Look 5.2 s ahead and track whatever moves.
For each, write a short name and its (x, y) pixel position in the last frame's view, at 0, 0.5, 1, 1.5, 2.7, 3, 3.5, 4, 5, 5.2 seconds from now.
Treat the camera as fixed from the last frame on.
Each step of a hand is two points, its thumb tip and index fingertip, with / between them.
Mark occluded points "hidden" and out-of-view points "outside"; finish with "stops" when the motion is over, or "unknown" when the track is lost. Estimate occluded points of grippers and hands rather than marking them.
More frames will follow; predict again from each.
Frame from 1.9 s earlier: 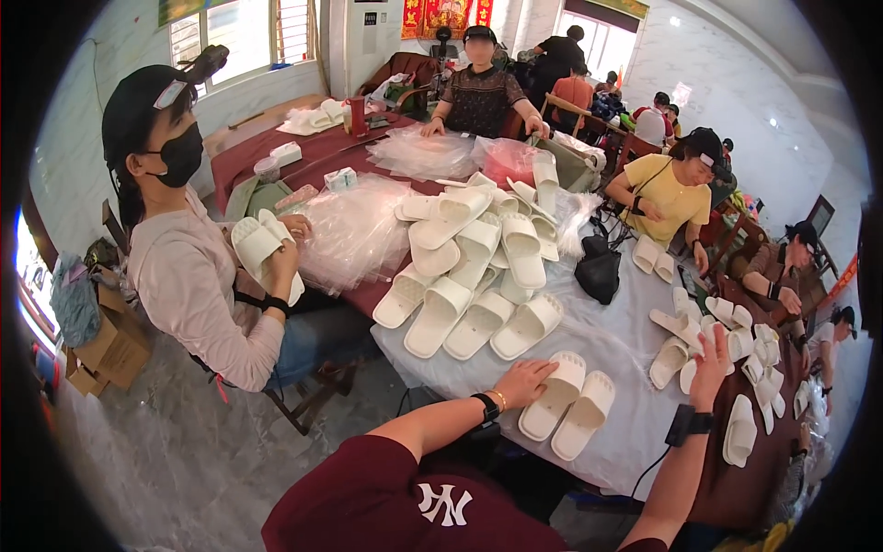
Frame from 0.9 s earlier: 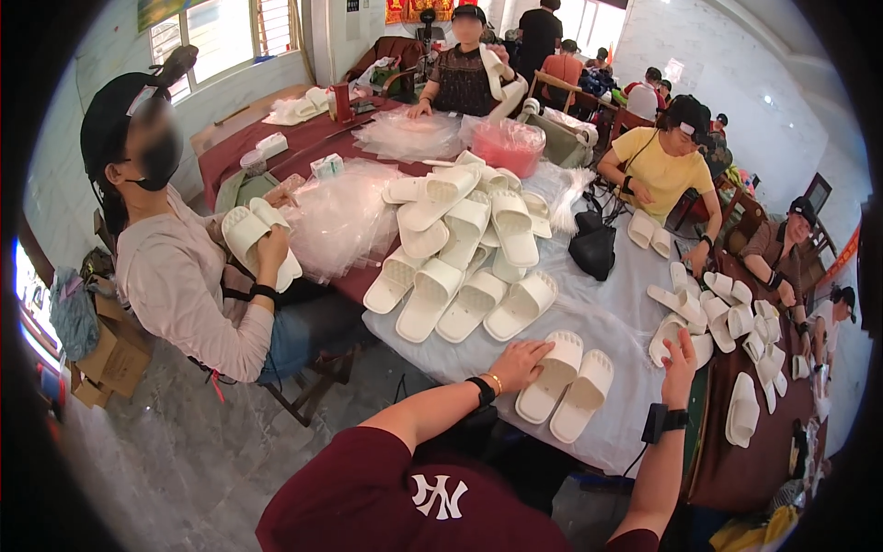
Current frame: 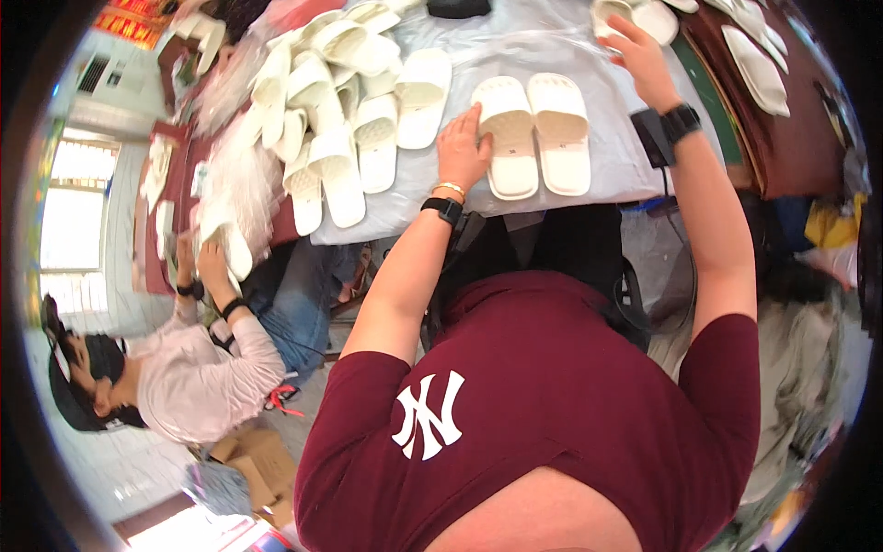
left hand: (488, 138)/(478, 107) (482, 130)/(470, 100) (482, 140)/(470, 109) (484, 135)/(472, 105) (507, 82)/(484, 53) (524, 68)/(505, 40) (526, 77)/(510, 51) (497, 61)/(489, 45) (522, 152)/(528, 164) (511, 146)/(515, 170)
right hand: (610, 36)/(609, 19) (591, 39)/(593, 25) (593, 58)/(594, 42) (588, 60)/(590, 45) (615, 34)/(614, 31) (641, 42)/(641, 39) (749, 83)/(754, 82) (693, 101)/(689, 95) (542, 186)/(545, 190) (544, 185)/(549, 192)

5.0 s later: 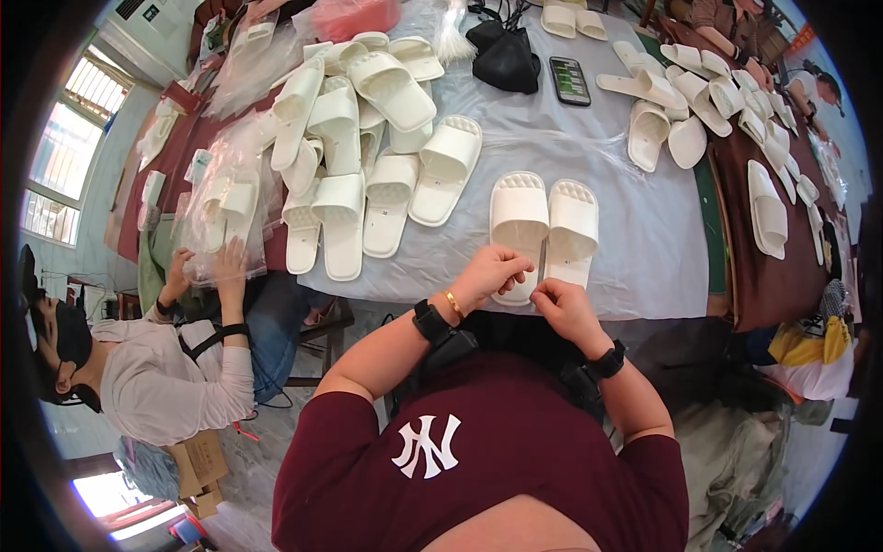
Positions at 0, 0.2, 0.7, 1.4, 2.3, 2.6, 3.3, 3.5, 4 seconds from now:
thin clear plastic tie: (537, 280) (531, 276) (516, 211) (527, 217) (566, 221) (571, 213) (575, 212) (574, 193) (561, 182)
left hand: (527, 259)/(529, 270) (519, 250)/(515, 270) (506, 175)/(493, 180) (518, 173)/(512, 175) (568, 188)/(563, 187) (573, 191)/(570, 192) (572, 183)/(569, 181) (563, 180)/(559, 179) (551, 179)/(553, 181)
right hand: (537, 296)/(538, 298) (539, 293)/(541, 299) (523, 243)/(526, 247) (536, 261)/(535, 262) (563, 270)/(562, 264) (565, 254)/(565, 247) (574, 255)/(575, 246) (581, 214)/(584, 203) (573, 189)/(571, 186)

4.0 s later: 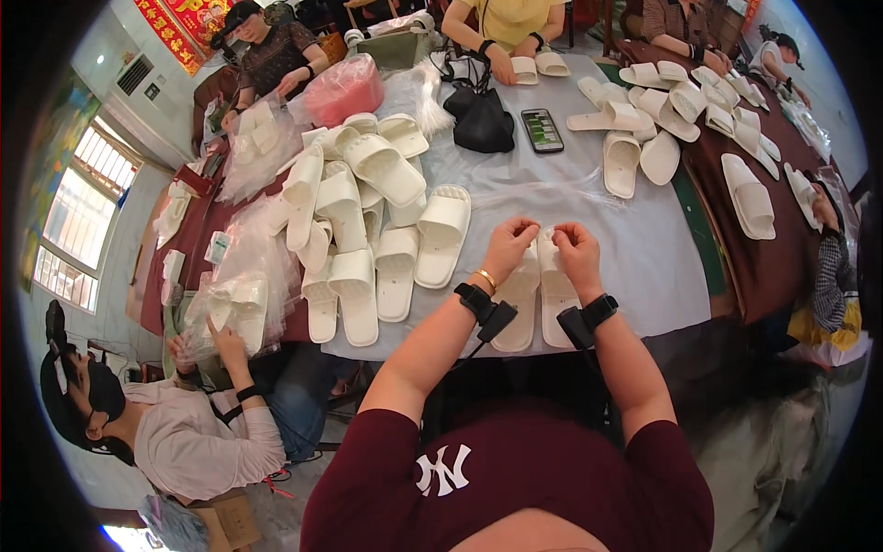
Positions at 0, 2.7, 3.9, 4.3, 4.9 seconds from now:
thin clear plastic tie: (546, 229) (544, 234) (548, 233) (532, 235) (522, 233)
left hand: (536, 228)/(538, 229) (538, 235)/(541, 239) (541, 234)/(544, 239) (524, 235)/(528, 237) (511, 226)/(513, 228)
right hand: (558, 233)/(557, 230) (552, 240)/(551, 239) (556, 239)/(554, 238) (542, 239)/(541, 238) (536, 238)/(534, 238)

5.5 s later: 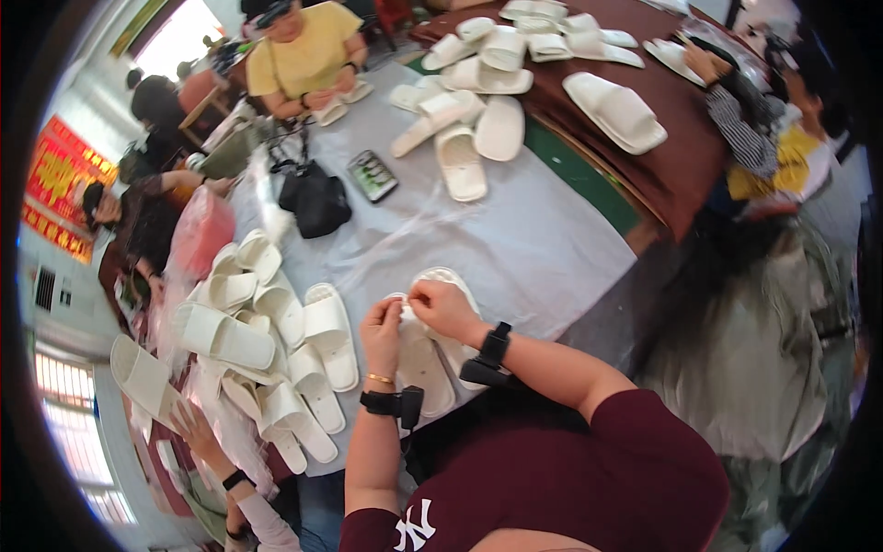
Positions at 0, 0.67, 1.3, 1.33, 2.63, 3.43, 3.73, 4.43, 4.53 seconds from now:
white slide slipper: (421, 359) (421, 359) (421, 359) (421, 359) (421, 359) (421, 359) (410, 356) (236, 352) (239, 364)
white slide slipper: (457, 335) (457, 335) (457, 335) (457, 335) (457, 335) (457, 335) (456, 326) (278, 346) (281, 360)
thin clear plastic tie: (406, 297) (407, 314) (404, 312) (404, 312) (410, 289) (413, 277) hidden hidden hidden
left hand: (398, 304)/(402, 299) (402, 319)/(403, 317) (399, 321)/(401, 318) (400, 320)/(401, 318) (404, 295)/(410, 289) (408, 286)/(397, 275) (438, 334)/(425, 340) (266, 363)/(260, 361) (267, 371)/(256, 364)
right hand: (416, 300)/(416, 299) (414, 314)/(413, 312) (412, 312)/(411, 310) (412, 312)/(411, 310) (420, 294)/(422, 294) (424, 275)/(419, 272) (479, 261)/(476, 253) (574, 296)/(572, 303) (593, 312)/(589, 316)

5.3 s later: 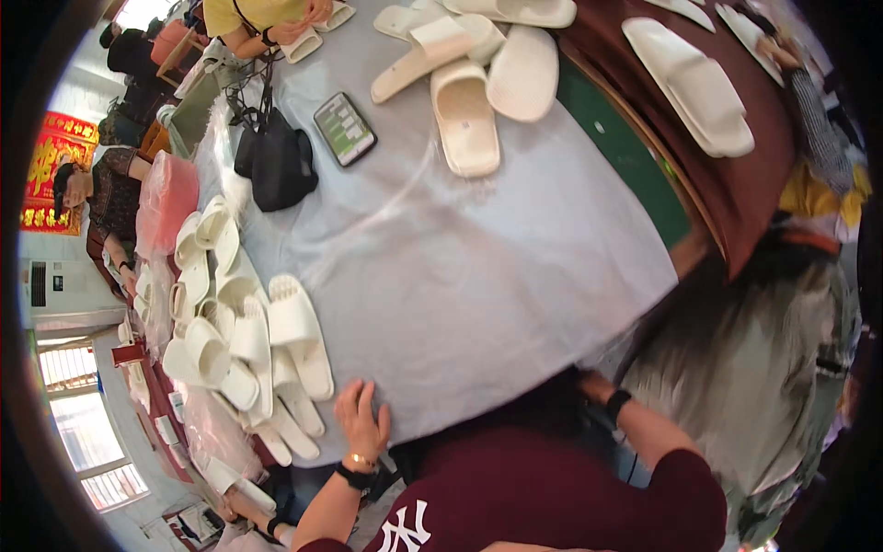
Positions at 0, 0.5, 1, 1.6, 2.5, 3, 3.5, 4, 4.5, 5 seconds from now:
white slide slipper: (701, 97) (701, 97) (701, 97) (658, 150) (653, 159) (439, 335) (406, 342) (443, 340) (454, 366) (442, 337)
white slide slipper: (665, 59) (665, 59) (665, 59) (627, 117) (622, 125) (500, 324) (517, 303) (470, 337) stops
left hand: (383, 408)/(369, 385) (400, 423)/(388, 403) (383, 399)/(373, 380) outside (401, 534)/(417, 539) (396, 346)/(406, 319) (347, 363)/(340, 347) (403, 292)/(376, 269) (438, 324)/(409, 296) (423, 273)/(411, 259)
right hand: (575, 390)/(575, 388) (602, 350)/(593, 336) (614, 332)/(619, 327) (667, 160)/(687, 124) (667, 177)/(669, 143) (529, 327)/(490, 314) (562, 259)/(537, 214) (485, 318)/(449, 294) (426, 160)/(408, 134) (415, 156)/(420, 152)

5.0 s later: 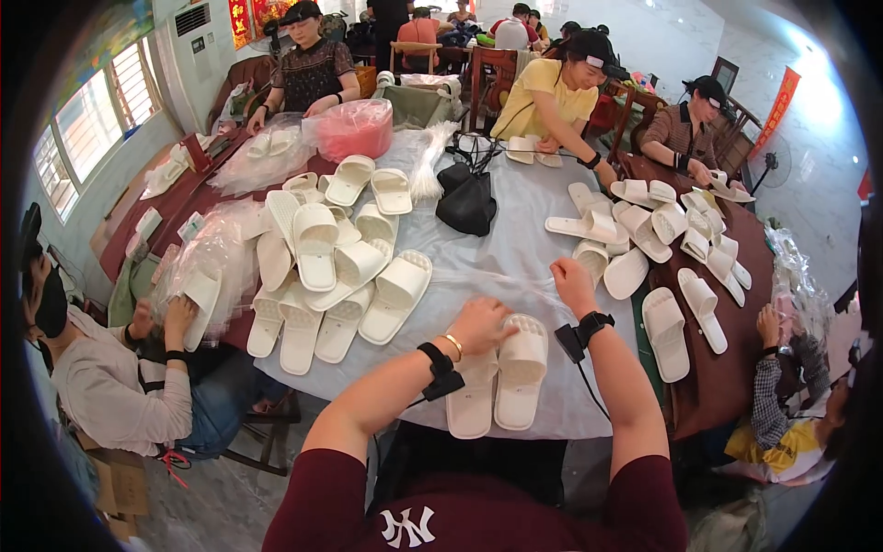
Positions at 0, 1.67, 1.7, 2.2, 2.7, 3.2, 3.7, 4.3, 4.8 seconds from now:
thin clear plastic tie: (541, 277) (505, 364) (501, 370) (484, 459) (490, 407) (494, 356) (501, 334) (509, 308) (515, 315)
left hand: (510, 325)/(506, 315) (493, 358)/(503, 358) (488, 361)/(499, 365) (463, 438)/(455, 445) (467, 405)/(458, 417) (428, 329)/(418, 344) (437, 316)/(432, 320) (501, 305)/(498, 303) (506, 320)/(504, 318)
right hand: (554, 268)/(555, 269) (521, 389)/(521, 387) (515, 394)/(515, 392) (512, 452)/(514, 451) (519, 406)/(518, 405) (554, 359)/(551, 348) (545, 322)/(552, 326) (522, 312)/(521, 310) (524, 318)/(521, 314)

